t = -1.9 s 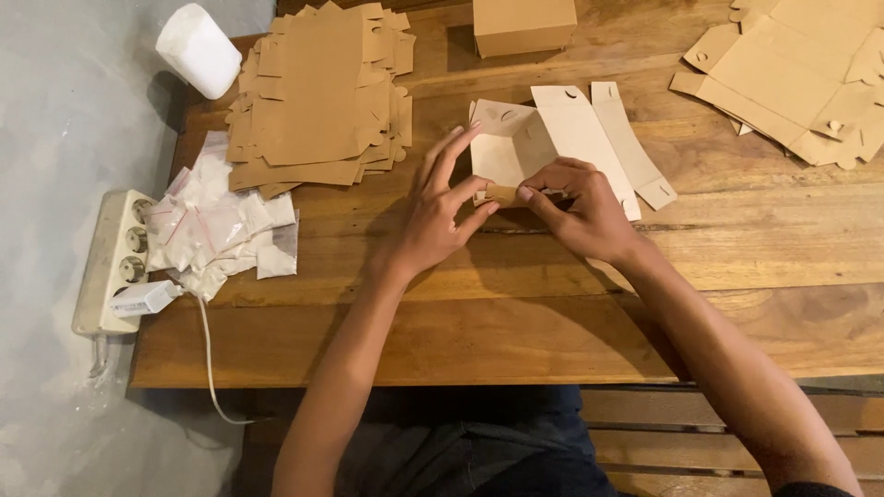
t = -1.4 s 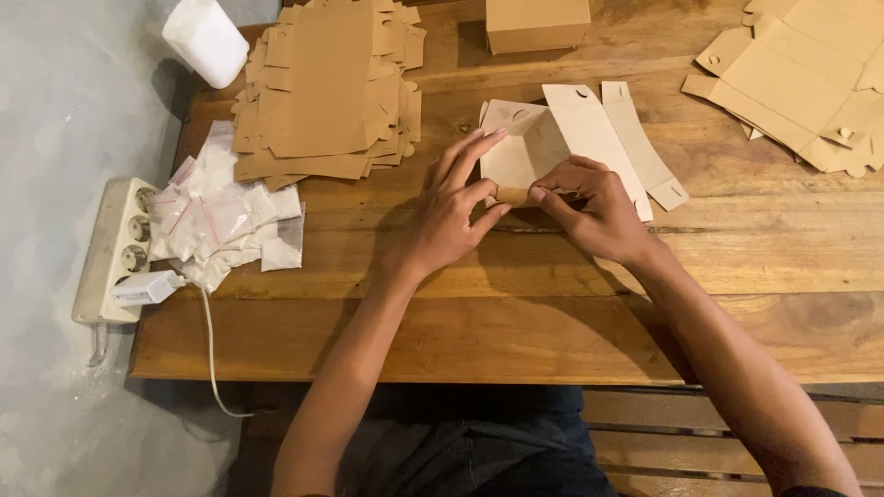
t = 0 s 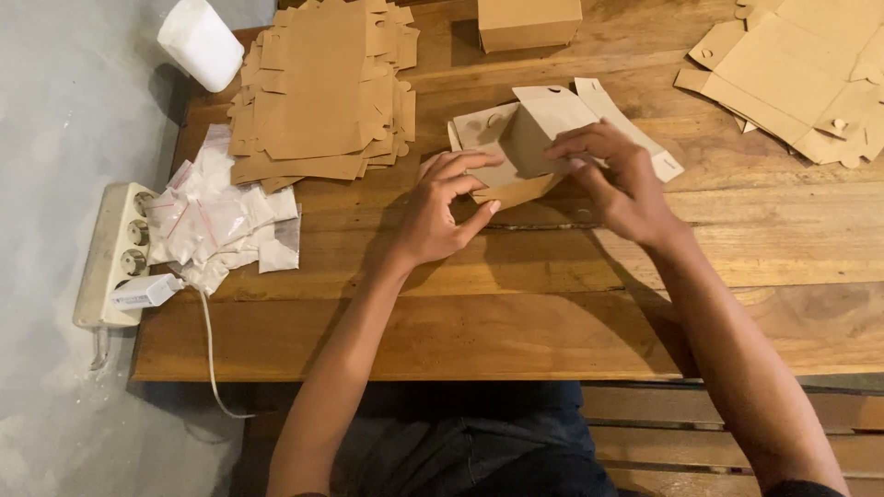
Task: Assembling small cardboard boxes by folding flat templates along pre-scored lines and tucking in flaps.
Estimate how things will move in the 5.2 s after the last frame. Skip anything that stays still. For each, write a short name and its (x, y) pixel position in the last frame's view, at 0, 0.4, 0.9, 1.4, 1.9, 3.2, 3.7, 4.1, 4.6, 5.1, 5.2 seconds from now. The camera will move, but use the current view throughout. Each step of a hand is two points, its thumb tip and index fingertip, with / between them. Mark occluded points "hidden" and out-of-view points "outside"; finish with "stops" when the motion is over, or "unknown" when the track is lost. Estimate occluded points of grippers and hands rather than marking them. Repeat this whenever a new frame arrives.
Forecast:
brown cardboard box with hinged lid: (536, 144) (534, 141) (532, 145) (531, 149) (536, 145) (542, 152) (508, 132) (511, 134) (504, 136) (478, 152) (476, 147)
left hand: (499, 208)/(488, 201) (507, 198)/(487, 200) (507, 195)/(507, 197) (510, 203)/(513, 205) (508, 204)/(515, 202) (511, 218)/(504, 209) (483, 168)/(474, 166) (513, 198)/(508, 196) (544, 233)/(537, 187) (501, 191)/(498, 180) (499, 191)/(496, 179)
right hand: (572, 160)/(552, 158) (546, 185)/(546, 173) (538, 196)/(545, 191) (519, 212)/(537, 201) (526, 211)/(535, 196) (525, 224)/(535, 214) (655, 101)/(662, 113) (570, 157)/(580, 174) (562, 153)/(579, 144) (538, 172)/(532, 173) (545, 168)/(539, 165)

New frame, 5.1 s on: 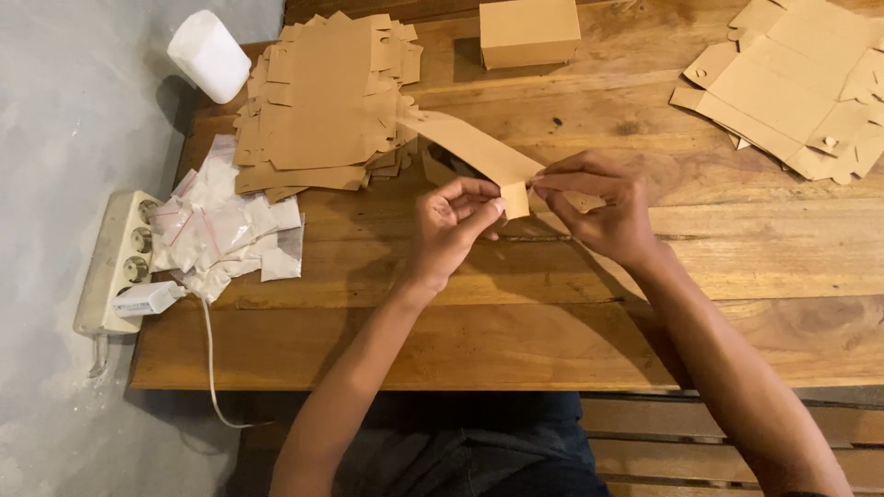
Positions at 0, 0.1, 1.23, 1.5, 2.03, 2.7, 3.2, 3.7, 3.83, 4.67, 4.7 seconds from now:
brown cardboard box with hinged lid: (481, 166) (479, 161) (469, 169) (469, 169) (468, 170) (491, 161) (520, 163) (541, 156) (553, 150) (565, 155) (566, 155)
left hand: (503, 204)/(500, 193) (501, 204)/(498, 192) (516, 203)/(506, 193) (515, 205)/(506, 193) (519, 205)/(510, 192) (520, 204)/(519, 202) (445, 180)/(427, 137) (460, 180)/(466, 169) (478, 188)/(484, 177) (505, 196)/(502, 193) (505, 195)/(503, 193)
right hand: (540, 185)/(534, 186) (546, 182)/(541, 178) (531, 194)/(533, 183) (532, 191)/(534, 182) (523, 198)/(525, 186) (514, 208)/(551, 182) (586, 157)/(589, 117) (580, 162)/(594, 169) (529, 195)/(539, 185) (529, 195)/(526, 198) (530, 195)/(526, 198)

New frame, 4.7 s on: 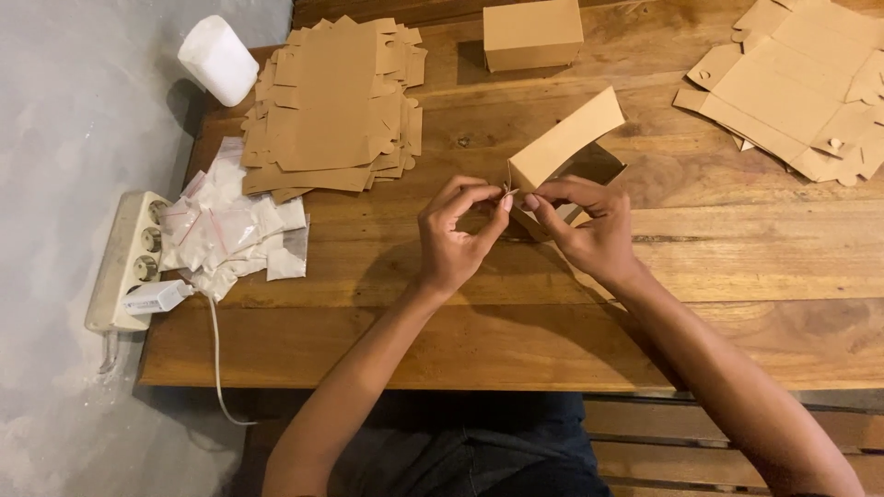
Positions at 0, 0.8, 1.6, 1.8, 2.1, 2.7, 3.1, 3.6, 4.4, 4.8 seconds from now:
brown cardboard box with hinged lid: (566, 157) (572, 155) (525, 184) (496, 177) (476, 173) (479, 192) stops
small clear plastic sachet: hidden hidden hidden hidden hidden hidden (180, 226) (250, 184) (469, 221) (498, 236)
left hand: (506, 197)/(504, 195) (507, 201)/(511, 197) (463, 172)/(467, 168) (430, 160)/(431, 145) (413, 151)/(410, 145) (373, 146)/(359, 128) (235, 226)/(204, 233) (253, 185)/(235, 179) (465, 223)/(468, 202) (445, 210)/(441, 181)
right hand: (531, 197)/(527, 200) (525, 201)/(532, 193) (541, 211)/(527, 207) (565, 191)/(565, 170) (529, 202)/(544, 131) (537, 192)/(541, 162) (539, 183)/(544, 164) (543, 184)/(546, 155) (530, 196)/(541, 160) (527, 198)/(538, 165)

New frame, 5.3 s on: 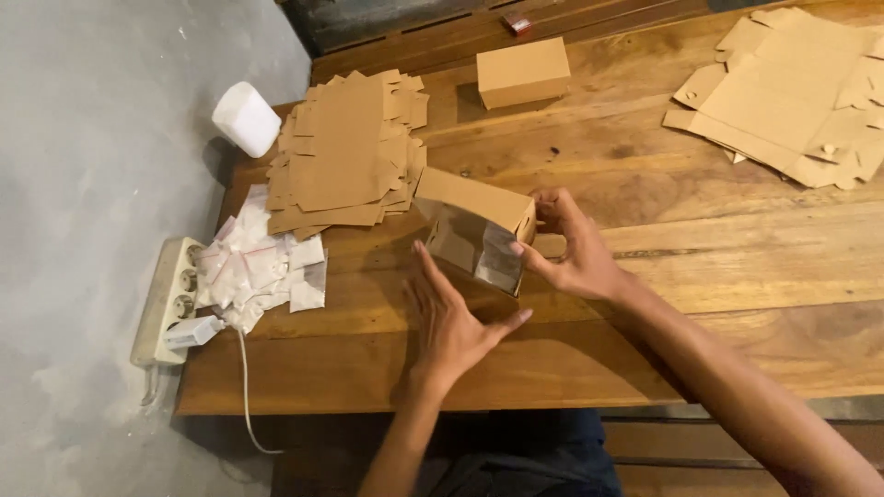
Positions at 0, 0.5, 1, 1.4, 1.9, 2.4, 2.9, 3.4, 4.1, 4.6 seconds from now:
brown cardboard box with hinged lid: (477, 228) (510, 169) (488, 187) (497, 185) (506, 179) (481, 200) (498, 231) (499, 205) (512, 46) (511, 38)
small clear plastic sachet: (499, 258) (527, 198) hidden hidden hidden hidden hidden hidden hidden hidden
left hand: (531, 322)/(418, 243) (526, 243)/(475, 188) (503, 242)/(464, 192) (503, 242)/(468, 195) (502, 241)/(468, 195) (503, 241)/(463, 198) (457, 216)/(429, 170) (482, 218)/(472, 175) (478, 218)/(476, 194) (459, 206)/(468, 194)
right hand: (513, 247)/(525, 198) (550, 210)/(574, 169) (514, 237)/(537, 195) (535, 211)/(550, 179) (558, 196)/(560, 175) (512, 248)/(523, 205) (541, 232)/(531, 173) (503, 245)/(500, 185) (525, 72)/(501, 4) (499, 65)/(485, 12)

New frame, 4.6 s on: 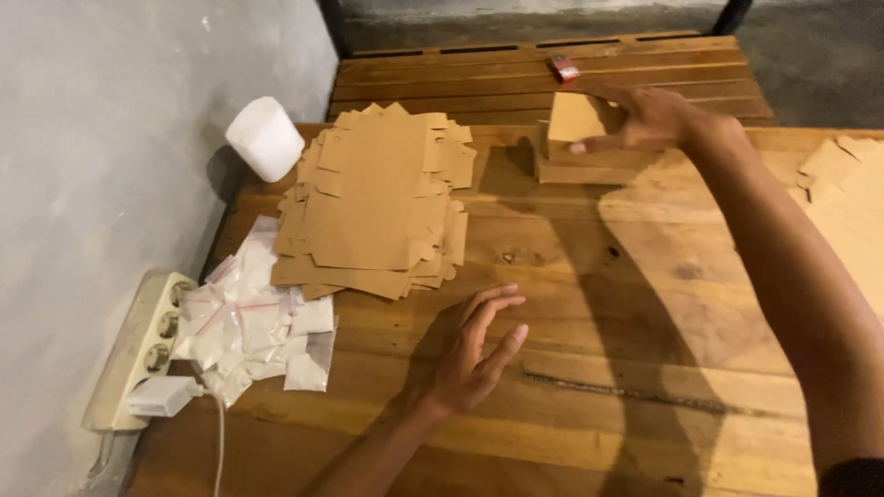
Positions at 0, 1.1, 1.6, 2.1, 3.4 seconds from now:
brown cardboard box with hinged lid: (597, 124) (582, 197) stops
flat brown cardboard box template: (376, 191) (376, 191) (378, 180) (374, 179) (337, 183)
left hand: (520, 330)/(525, 304) (405, 248)/(401, 232) (395, 240)/(400, 234) (398, 240)/(397, 235) (254, 243)/(265, 230)
right hand: (578, 152)/(567, 84) (606, 292)/(616, 233) (632, 298)/(638, 271) (620, 297)/(623, 275) (531, 273)/(527, 258)

